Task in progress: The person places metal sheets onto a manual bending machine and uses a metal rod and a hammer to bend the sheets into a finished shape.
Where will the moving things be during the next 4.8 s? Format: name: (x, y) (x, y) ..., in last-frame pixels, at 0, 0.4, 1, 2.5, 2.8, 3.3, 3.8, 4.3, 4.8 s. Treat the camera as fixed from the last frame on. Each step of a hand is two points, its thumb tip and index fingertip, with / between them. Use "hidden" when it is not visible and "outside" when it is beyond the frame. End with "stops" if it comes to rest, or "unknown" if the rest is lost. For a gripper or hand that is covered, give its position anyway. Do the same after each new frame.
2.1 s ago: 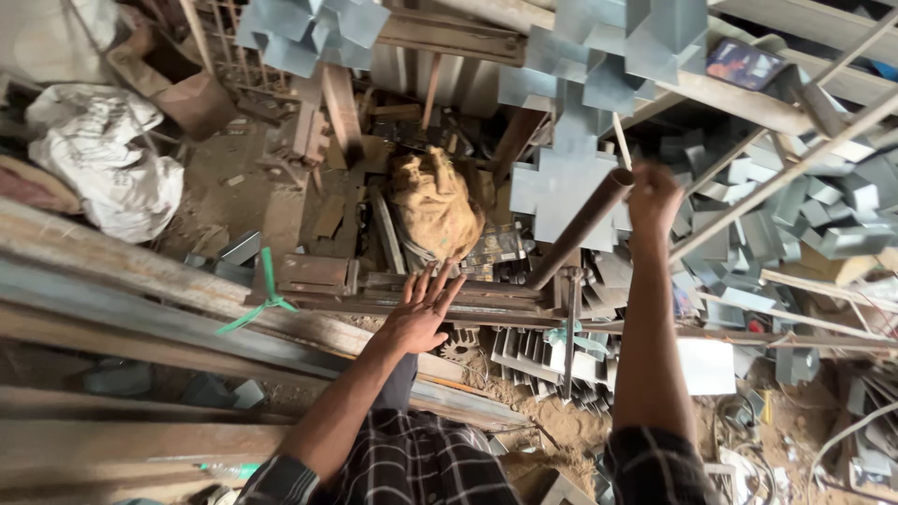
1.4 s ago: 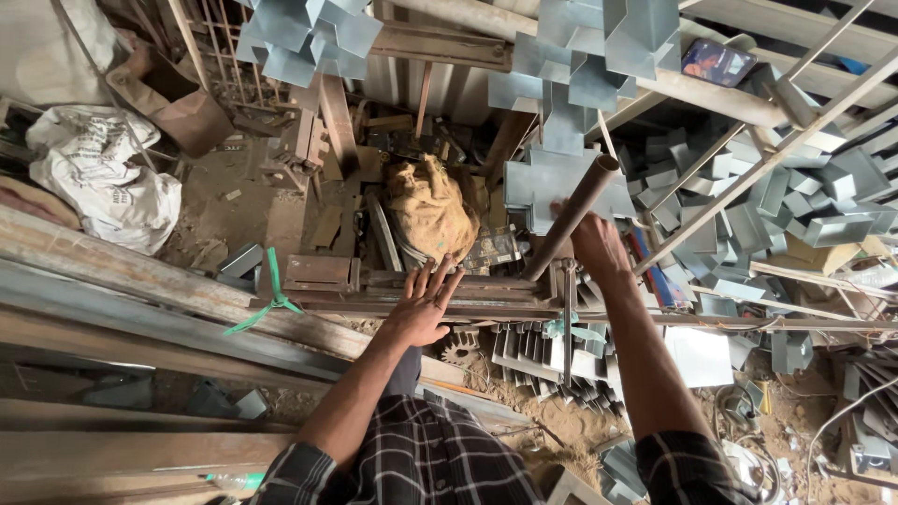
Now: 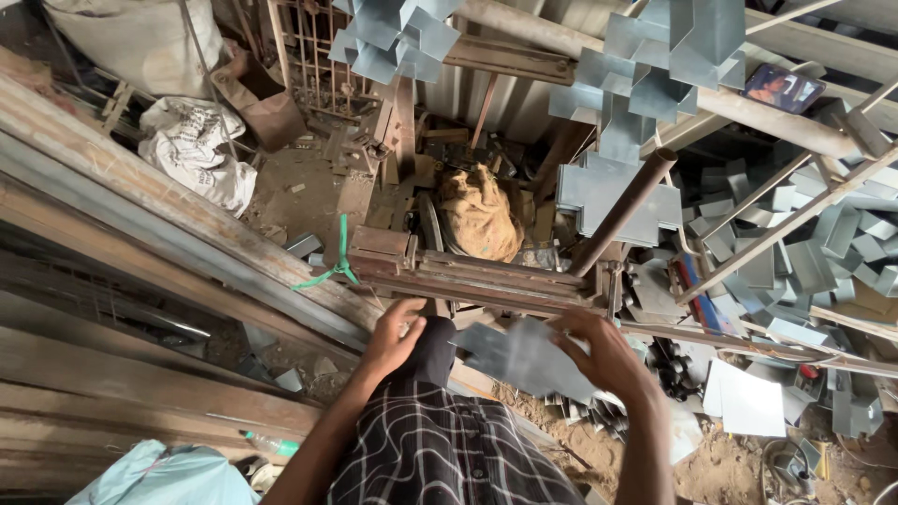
cross-shaped metal sheet: (525, 359) (483, 308) (454, 322) (482, 337) (484, 338) (481, 349) (472, 346) (470, 345) (478, 342)
left hand: (425, 319)/(424, 299) (369, 336)/(372, 330) (385, 312)/(419, 331) (422, 338)/(431, 321) (426, 329)/(426, 323) (437, 362)/(425, 331) (428, 363)/(413, 338) (423, 362)/(411, 337) (428, 353)/(392, 307)
right hand: (552, 339)/(547, 333) (516, 296)/(511, 291) (507, 314)/(503, 307) (540, 348)/(536, 348) (541, 356)/(542, 347) (545, 359)/(543, 352) (531, 357)/(534, 336) (523, 371)/(535, 334) (520, 371)/(537, 345)

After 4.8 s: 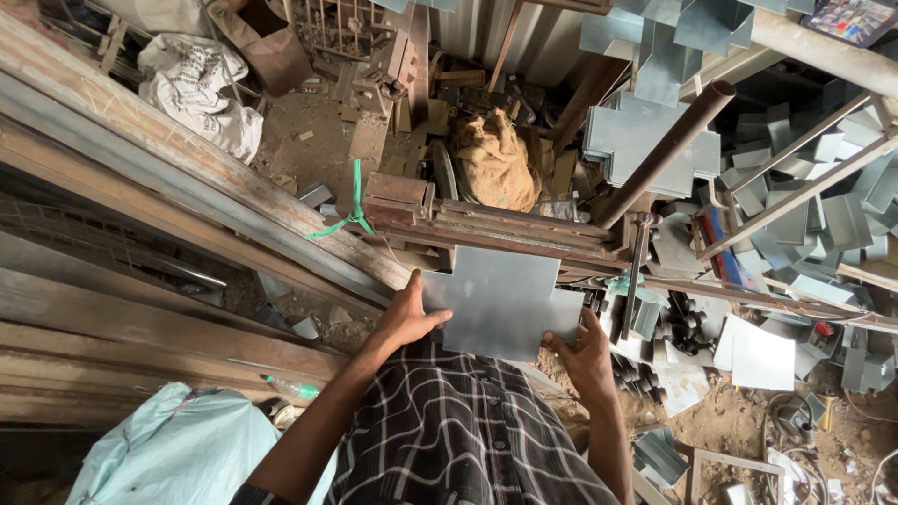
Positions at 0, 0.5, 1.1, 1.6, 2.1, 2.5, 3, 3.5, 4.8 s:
cross-shaped metal sheet: (501, 304) (515, 294) (525, 279) (527, 272) stops
left hand: (450, 314)/(414, 267) (452, 282)/(451, 280) (464, 262)/(466, 258) (464, 254)/(465, 250) (471, 244)/(472, 246) (465, 248)/(447, 231) (479, 290)/(502, 263) (484, 285)/(508, 263) (500, 314)/(502, 243)
right hand: (545, 335)/(563, 310) (583, 298)/(578, 288) (589, 290)/(588, 281) (593, 277)/(589, 275) (595, 280)/(596, 276) (599, 273)/(616, 259) (523, 305)/(536, 260) (554, 313)/(541, 260) (544, 308)/(537, 257)

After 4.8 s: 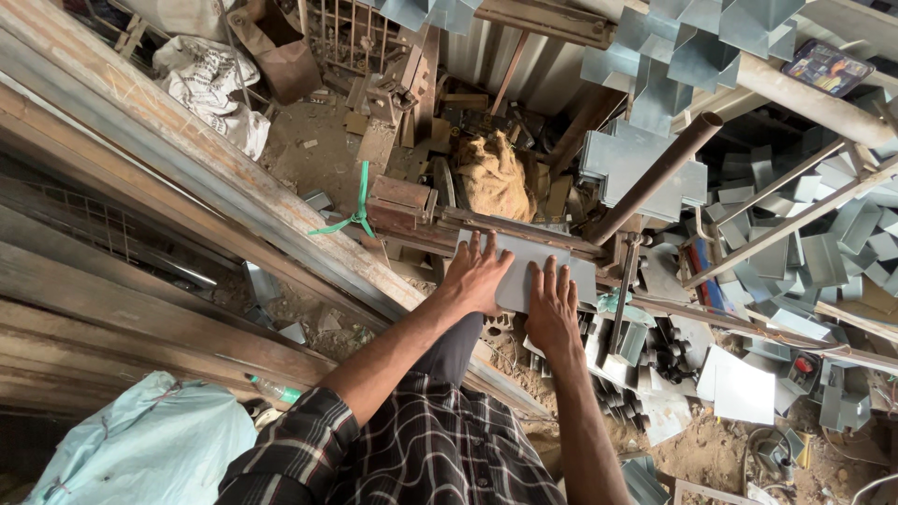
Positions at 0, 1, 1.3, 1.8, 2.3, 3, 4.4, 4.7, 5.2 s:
left hand: (497, 317)/(502, 246) (491, 311)/(503, 258) (494, 308)/(506, 255) (495, 303)/(504, 252) (490, 285)/(496, 259) (487, 279)/(490, 265) (490, 295)/(493, 262) (489, 282)/(492, 263) (486, 277)/(494, 263)
right hand: (541, 313)/(536, 262) (526, 318)/(534, 262) (545, 307)/(535, 252) (546, 313)/(533, 254) (533, 312)/(534, 255) (530, 314)/(530, 252) (526, 312)/(527, 251) (523, 312)/(530, 251) (524, 293)/(528, 255)

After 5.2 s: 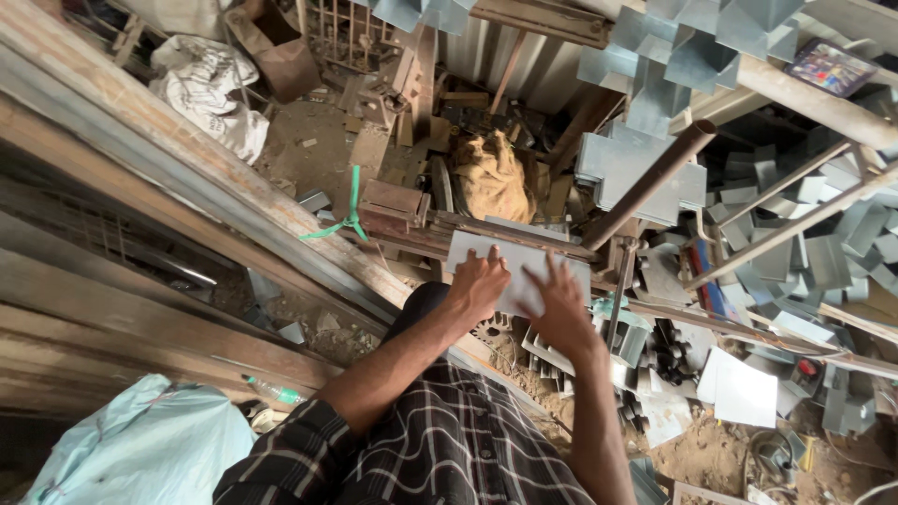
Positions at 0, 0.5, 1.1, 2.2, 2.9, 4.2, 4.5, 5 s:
cross-shaped metal sheet: (516, 269) (516, 273) (518, 276) (523, 275) (517, 284) (535, 280) (536, 283) (525, 284)
rusty metal lever rod: (648, 185) (640, 245) (650, 275) (603, 314) (596, 321) (585, 323) stops
left hand: (481, 288)/(489, 273) (482, 283)/(497, 262) (482, 291)/(497, 267) (477, 278)/(484, 271) (530, 263)/(521, 229) (537, 267)/(529, 229) (536, 259)/(529, 231) (515, 247)/(522, 236)
right hand: (518, 305)/(523, 266) (677, 238)/(695, 230) (740, 213)/(731, 257) (593, 359)/(618, 325) (587, 357)/(613, 316) (568, 359)/(598, 333) stops

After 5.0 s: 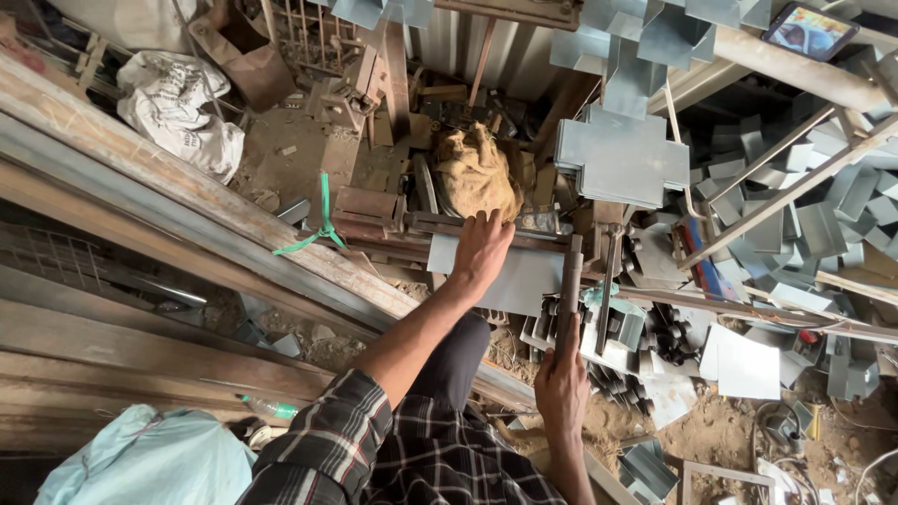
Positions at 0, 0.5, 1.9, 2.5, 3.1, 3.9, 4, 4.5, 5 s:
cross-shaped metal sheet: (509, 274) (506, 278) (496, 271) (498, 264) (497, 269) (493, 266) stops
rusty metal lever rod: (568, 311) (569, 322) (566, 300) (561, 281) stops
hammer: (606, 288) (606, 288) (606, 288) (609, 259) (620, 261) (550, 187) (531, 175) (501, 147) (490, 187)
left hand: (496, 237)/(503, 227) (496, 240)/(494, 229) (535, 293)/(538, 243) (526, 287)/(525, 264) (518, 287)/(523, 261) (515, 280)/(534, 253) (515, 280)/(534, 254) (515, 279)/(530, 259) (515, 280)/(526, 260)
right hand: (554, 350)/(582, 317) (557, 358)/(578, 320) (570, 344)/(595, 323) (600, 282)/(617, 279) (615, 283)/(614, 285) (573, 215)/(571, 199) (555, 202)/(552, 188) (536, 171)/(519, 159) (524, 193)/(509, 184)

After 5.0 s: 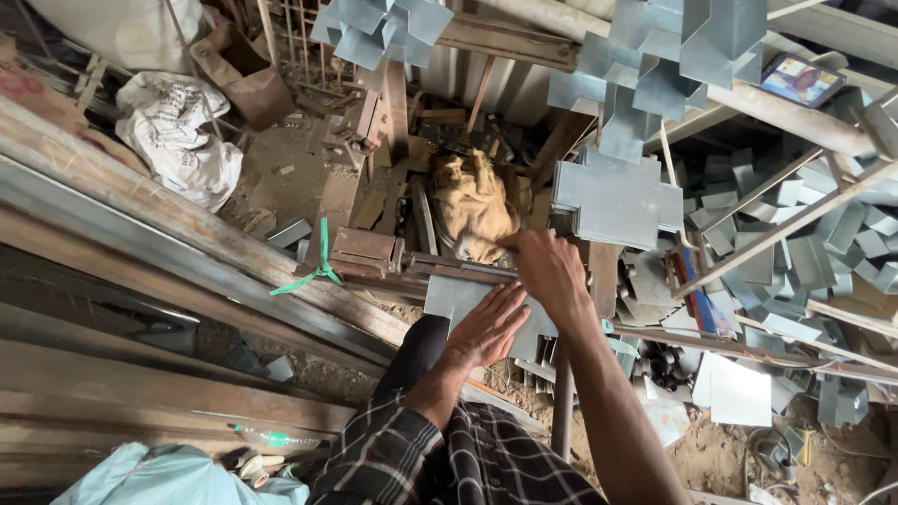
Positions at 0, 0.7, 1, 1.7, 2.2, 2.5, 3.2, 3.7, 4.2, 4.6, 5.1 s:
hammer: (494, 244) (524, 231) (504, 245) (508, 241) (516, 209) (493, 235) (598, 232) (617, 253) (578, 266) (566, 249) (521, 238)
right hand: (528, 244)/(513, 233) (550, 255)/(536, 240) (525, 250)/(517, 244) (522, 256)/(510, 246) (542, 233)/(526, 217) (523, 249)/(508, 236) (611, 255)/(613, 235) (637, 282)/(635, 267) (604, 284)/(588, 271) (593, 264)/(585, 258) (541, 260)/(538, 243)

